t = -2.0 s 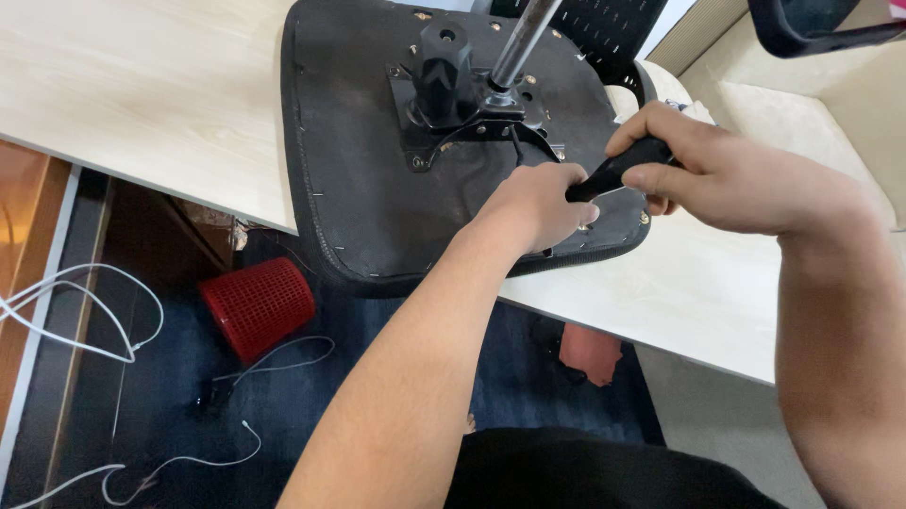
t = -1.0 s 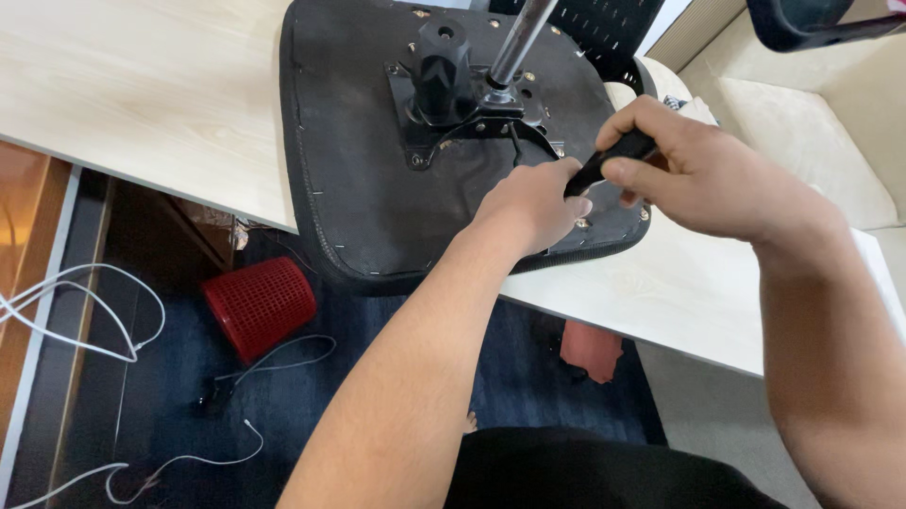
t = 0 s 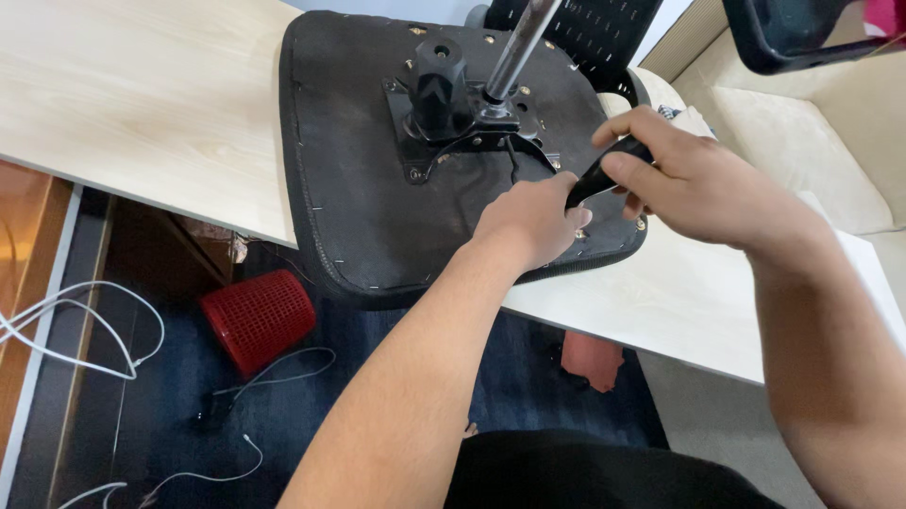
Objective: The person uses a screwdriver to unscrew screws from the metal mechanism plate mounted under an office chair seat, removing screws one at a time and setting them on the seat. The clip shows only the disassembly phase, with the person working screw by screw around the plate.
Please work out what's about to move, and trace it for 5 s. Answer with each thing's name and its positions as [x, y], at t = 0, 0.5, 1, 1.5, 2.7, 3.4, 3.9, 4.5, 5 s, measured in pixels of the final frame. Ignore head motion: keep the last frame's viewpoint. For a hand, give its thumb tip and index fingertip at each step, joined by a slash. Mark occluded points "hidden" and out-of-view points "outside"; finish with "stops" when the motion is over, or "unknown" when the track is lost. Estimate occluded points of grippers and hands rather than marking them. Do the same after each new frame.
black-handled screwdriver: [597, 178] [595, 175] [593, 173] [592, 176] [577, 177] stops
left hand: [585, 212]/[573, 206] [585, 209]/[575, 192] [595, 215]/[571, 184] [599, 215]/[568, 182] [565, 218]/[560, 187] [578, 222]/[557, 198] [580, 211]/[569, 199] [582, 217]/[555, 192] [576, 215]/[554, 189]
right hand: [614, 160]/[606, 148] [600, 159]/[610, 150] [606, 162]/[610, 131] [603, 155]/[636, 116] [616, 150]/[619, 121] [632, 148]/[625, 123] [640, 153]/[632, 131] [636, 151]/[641, 127] [643, 148]/[627, 126]

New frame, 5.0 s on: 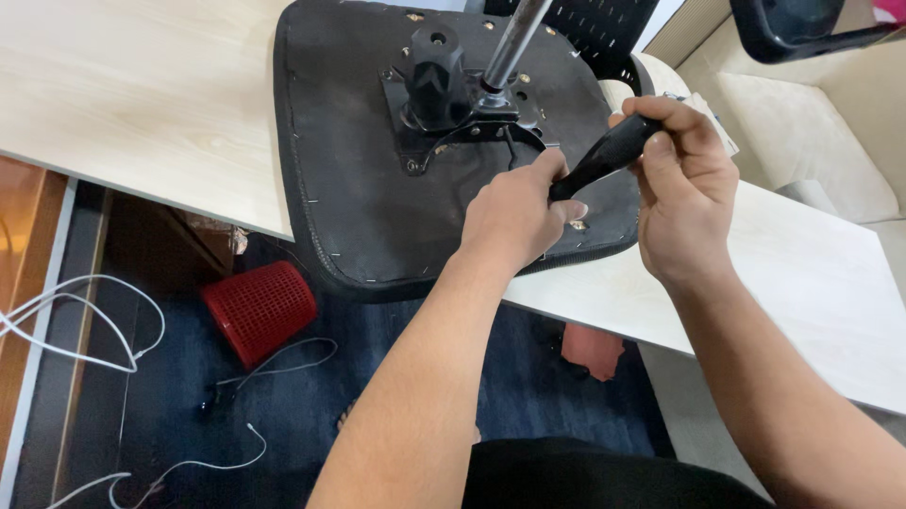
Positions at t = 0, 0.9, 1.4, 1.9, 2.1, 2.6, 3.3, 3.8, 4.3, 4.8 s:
left hand: [583, 209]/[560, 182] [586, 207]/[570, 183] [586, 202]/[576, 178] [592, 203]/[581, 176] [592, 204]/[573, 179] [588, 211]/[564, 188] [592, 204]/[569, 180] [585, 213]/[566, 181] [583, 213]/[570, 186] [564, 210]/[564, 190]
right hand: [657, 138]/[640, 114] [657, 123]/[645, 114] [650, 133]/[644, 112] [643, 140]/[643, 118] [651, 149]/[654, 116] [645, 153]/[652, 114] [646, 140]/[655, 105] [642, 144]/[649, 109] [654, 147]/[653, 116] [664, 141]/[661, 113]

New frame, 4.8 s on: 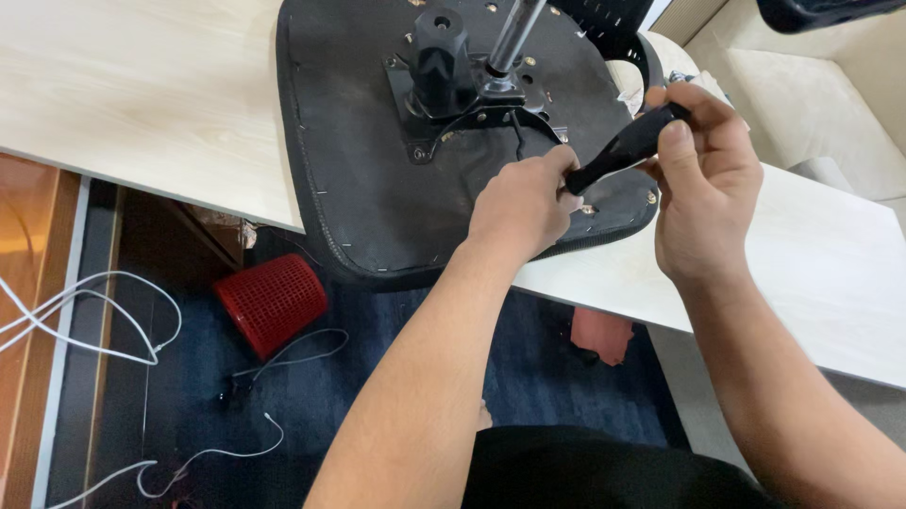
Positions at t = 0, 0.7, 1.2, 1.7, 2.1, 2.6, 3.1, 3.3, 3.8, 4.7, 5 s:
left hand: [573, 202]/[572, 182] [596, 203]/[586, 176] [596, 202]/[583, 169] [594, 209]/[571, 173] [596, 209]/[570, 177] [590, 202]/[584, 173] [596, 201]/[589, 172] [598, 211]/[580, 172] [598, 208]/[583, 169] [590, 203]/[577, 166] [596, 205]/[590, 169]
right hand: [677, 128]/[673, 100] [678, 129]/[670, 115] [669, 132]/[669, 104] [656, 133]/[660, 100] [652, 138]/[647, 99] [658, 149]/[671, 108] [670, 135]/[679, 94] [666, 131]/[666, 108] [656, 136]/[657, 110] [679, 147]/[679, 110] [665, 135]/[664, 107]

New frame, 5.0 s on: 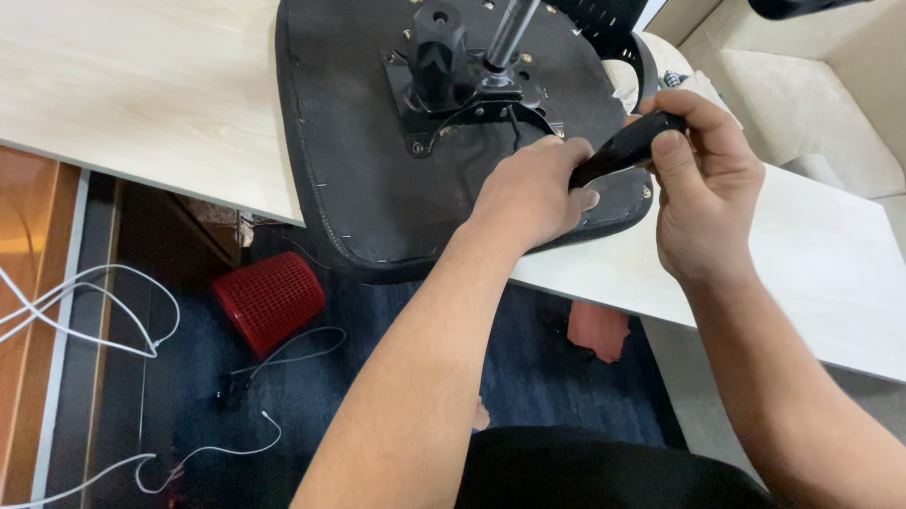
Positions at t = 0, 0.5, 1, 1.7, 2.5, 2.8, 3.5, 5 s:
black-handled screwdriver: [606, 160] [609, 162] [605, 164] [599, 158] [599, 159] [601, 166] [605, 177] [644, 182]
left hand: [594, 200]/[588, 164] [598, 207]/[578, 175] [597, 204]/[574, 171] [591, 199]/[589, 168] [590, 216]/[573, 177] [593, 207]/[595, 174] [498, 226]/[513, 219] [458, 199]/[457, 178]
right hand: [662, 130]/[661, 102] [661, 131]/[658, 110] [660, 130]/[666, 110] [656, 126]/[657, 98] [632, 135]/[639, 100] [644, 153]/[656, 111] [677, 153]/[684, 122] [716, 201]/[690, 199]

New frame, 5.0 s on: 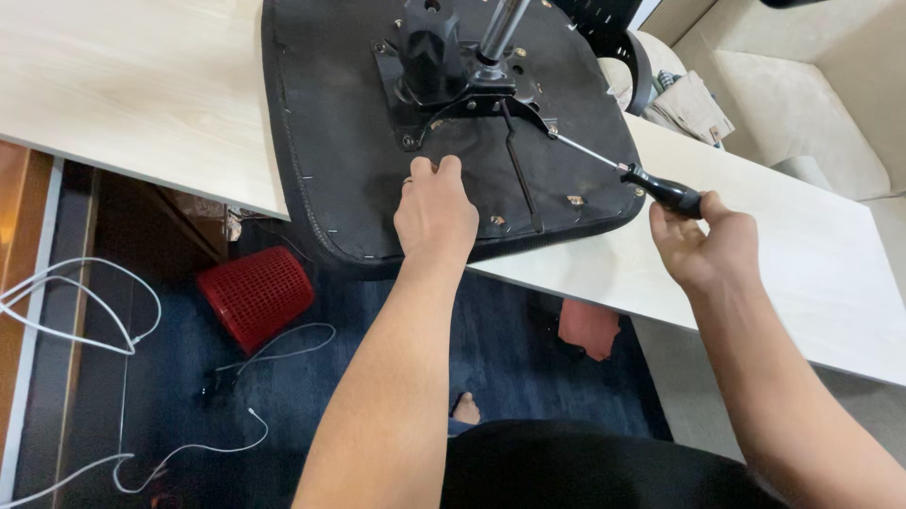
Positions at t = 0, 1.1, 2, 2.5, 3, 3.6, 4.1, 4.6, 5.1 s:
black-handled screwdriver: [641, 180] [632, 189] [621, 197] [609, 198] [617, 193] [619, 195] [624, 191] [632, 188] [664, 187]
black office chair: [446, 122] [447, 125] [448, 130] [444, 124] [427, 129] [425, 139] stops
left hand: [454, 192]/[453, 171] [529, 186]/[517, 183] [480, 192]/[467, 184] [464, 182]/[452, 165] [532, 188]/[532, 185] [526, 189]/[529, 189] [528, 176]/[530, 174] [530, 176]/[533, 177] [545, 205]/[559, 216]
right hand: [712, 199]/[686, 197] [700, 206]/[675, 207] [699, 197]/[676, 199] [688, 194]/[667, 197] [704, 180]/[680, 185] [705, 174]/[683, 183] [704, 175]/[682, 184] [719, 164]/[700, 167] [766, 153]/[759, 131]

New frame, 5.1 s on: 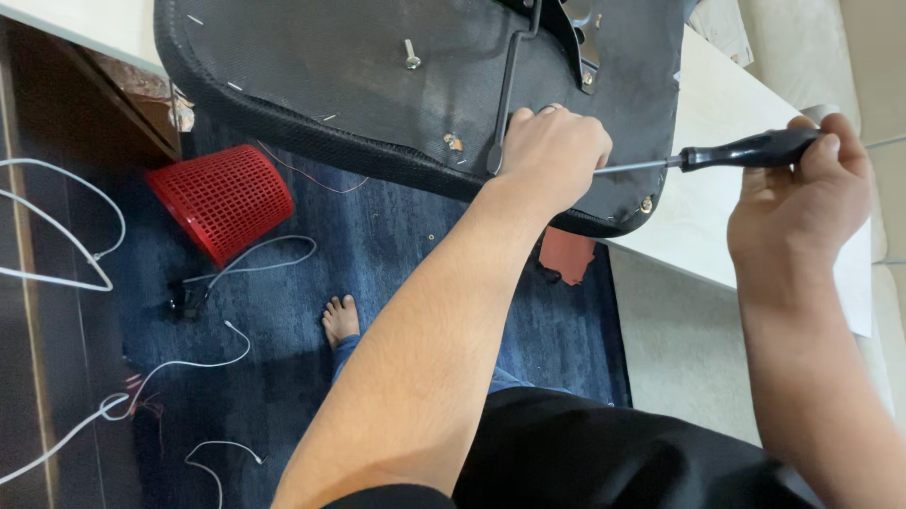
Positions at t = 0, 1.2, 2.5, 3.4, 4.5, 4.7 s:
black-handled screwdriver: [708, 157] [728, 131] [718, 127] [686, 151] [684, 177] [683, 177]
left hand: [580, 157]/[591, 173] [571, 151]/[586, 159] [555, 171]/[575, 169] [554, 172]/[563, 166] [536, 179]/[555, 167] [554, 187]/[558, 185]
right hand: [839, 139]/[838, 111] [883, 110]/[886, 79] [869, 108]/[861, 78] [772, 146]/[815, 75] [791, 158]/[806, 106] [776, 164]/[790, 124]

